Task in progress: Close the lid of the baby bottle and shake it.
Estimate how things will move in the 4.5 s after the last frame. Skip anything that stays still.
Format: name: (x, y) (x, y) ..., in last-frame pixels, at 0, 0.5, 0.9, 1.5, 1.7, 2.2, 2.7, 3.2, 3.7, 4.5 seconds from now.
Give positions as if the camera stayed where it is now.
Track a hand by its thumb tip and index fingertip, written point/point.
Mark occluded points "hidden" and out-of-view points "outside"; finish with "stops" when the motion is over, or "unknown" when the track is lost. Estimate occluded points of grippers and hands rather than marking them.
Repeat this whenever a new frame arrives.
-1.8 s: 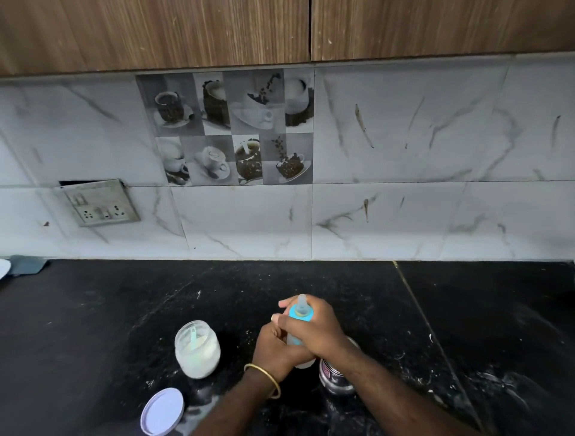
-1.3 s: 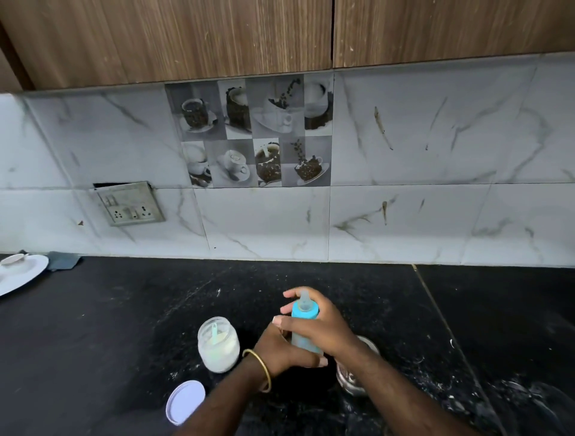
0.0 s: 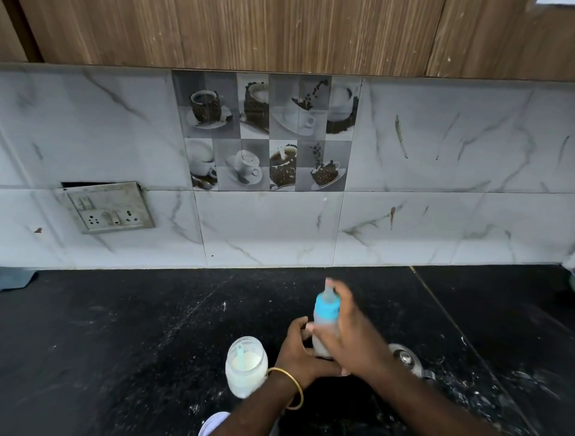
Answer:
baby bottle with blue collar: (326, 324) (363, 267) (343, 324) (341, 315) (363, 278) (341, 319) (344, 304) (354, 287) (341, 334) (352, 301)
left hand: (345, 374)/(312, 325) (341, 381)/(301, 331) (335, 380)/(303, 337) (308, 359)/(298, 329) (303, 348)/(300, 322) (308, 338)/(301, 316) (309, 340)/(301, 319) (310, 338)/(302, 318) (311, 343)/(303, 319) (311, 338)/(308, 317)
right hand: (308, 325)/(326, 276) (342, 272)/(378, 242) (327, 319)/(341, 277) (328, 309)/(347, 270) (346, 278)/(382, 252) (327, 318)/(343, 279) (332, 301)/(356, 268) (340, 285)/(373, 257) (326, 329)/(337, 291) (340, 299)/(368, 269)

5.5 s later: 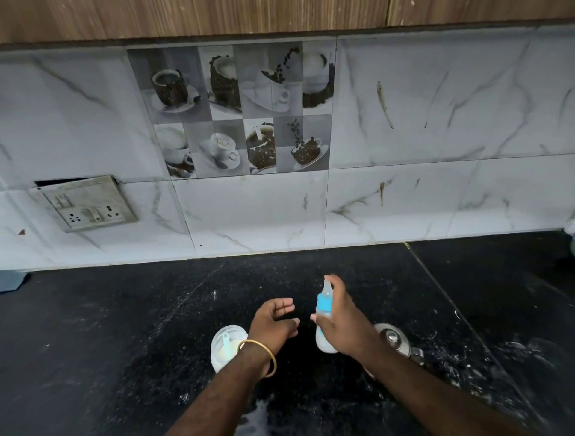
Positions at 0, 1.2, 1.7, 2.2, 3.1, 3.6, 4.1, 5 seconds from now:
baby bottle with blue collar: (326, 319) (325, 326) (330, 303) (345, 263) (328, 285) (322, 306) (341, 324) (321, 311)
left hand: (298, 323)/(294, 302) (304, 331)/(294, 302) (338, 331)/(330, 306) (339, 353)/(310, 307) (287, 295)/(288, 291) (290, 295)/(291, 292) (300, 295)/(299, 293) (331, 342)/(319, 302)
right hand: (311, 310)/(324, 271) (311, 322)/(320, 282) (312, 306)/(336, 260) (330, 268)/(358, 230) (314, 285)/(343, 252) (310, 299)/(330, 261) (326, 316)/(333, 272) (313, 298)/(335, 270)

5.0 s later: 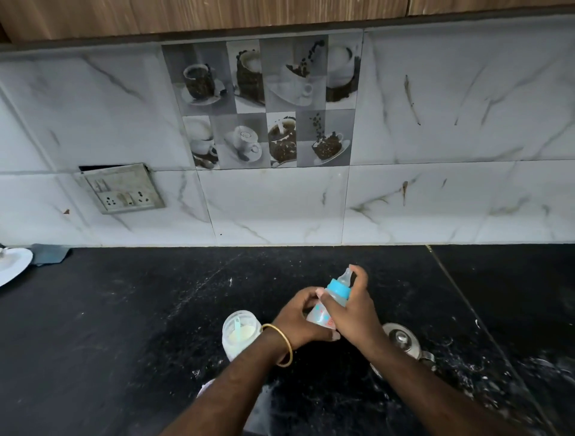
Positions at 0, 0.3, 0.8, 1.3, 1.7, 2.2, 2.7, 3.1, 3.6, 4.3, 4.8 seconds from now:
baby bottle with blue collar: (330, 304) (318, 297) (325, 279) (329, 310) (342, 284) (330, 323) (336, 296) (331, 314) (322, 315) (326, 301) (326, 316)
left hand: (336, 335)/(328, 295) (323, 321)/(319, 288) (321, 323)/(307, 278) (301, 302)/(305, 281) (299, 303)/(304, 281) (298, 302)/(296, 277) (303, 303)/(298, 277) (304, 301)/(300, 276) (298, 300)/(297, 277) (294, 302)/(297, 282) (290, 301)/(295, 282)
right hand: (322, 291)/(347, 265) (304, 296)/(331, 255) (317, 275)/(345, 237) (319, 302)/(335, 261) (335, 282)/(364, 249) (320, 316)/(334, 275) (330, 295)/(352, 258) (323, 310)/(336, 271) (319, 310)/(336, 271) (322, 302)/(341, 267) (322, 317)/(335, 281)

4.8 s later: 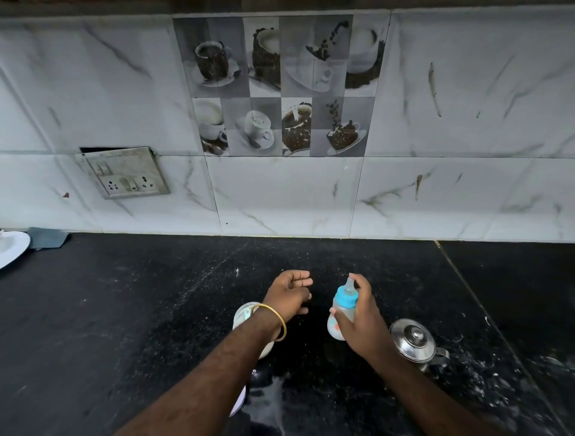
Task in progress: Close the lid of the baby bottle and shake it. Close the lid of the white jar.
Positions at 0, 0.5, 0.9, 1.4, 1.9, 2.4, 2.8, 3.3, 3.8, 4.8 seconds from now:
round lavender jar lid: (236, 401) (236, 401) (236, 401) (214, 397) (208, 391) (239, 312) (243, 318) (243, 326) (244, 323) (250, 319)
white powder jar: (252, 327) (252, 327) (252, 327) (252, 327) (252, 327) (249, 336) (252, 337) (252, 340) (250, 339) (257, 335)
left hand: (305, 295)/(309, 275) (298, 294)/(304, 276) (263, 289)/(266, 280) (194, 323)/(192, 318) (171, 329)/(173, 325) (245, 355)/(234, 318) (269, 350)/(231, 300) (264, 352)/(226, 297) (263, 353)/(228, 300) (269, 356)/(243, 300)
right hand: (336, 311)/(351, 276) (331, 319)/(347, 283) (315, 325)/(353, 288) (199, 422)/(213, 369) (201, 410)/(201, 359) (237, 334)/(255, 314) (241, 338)/(246, 285) (258, 331)/(227, 323) (253, 344)/(242, 300) (242, 345)/(252, 287)

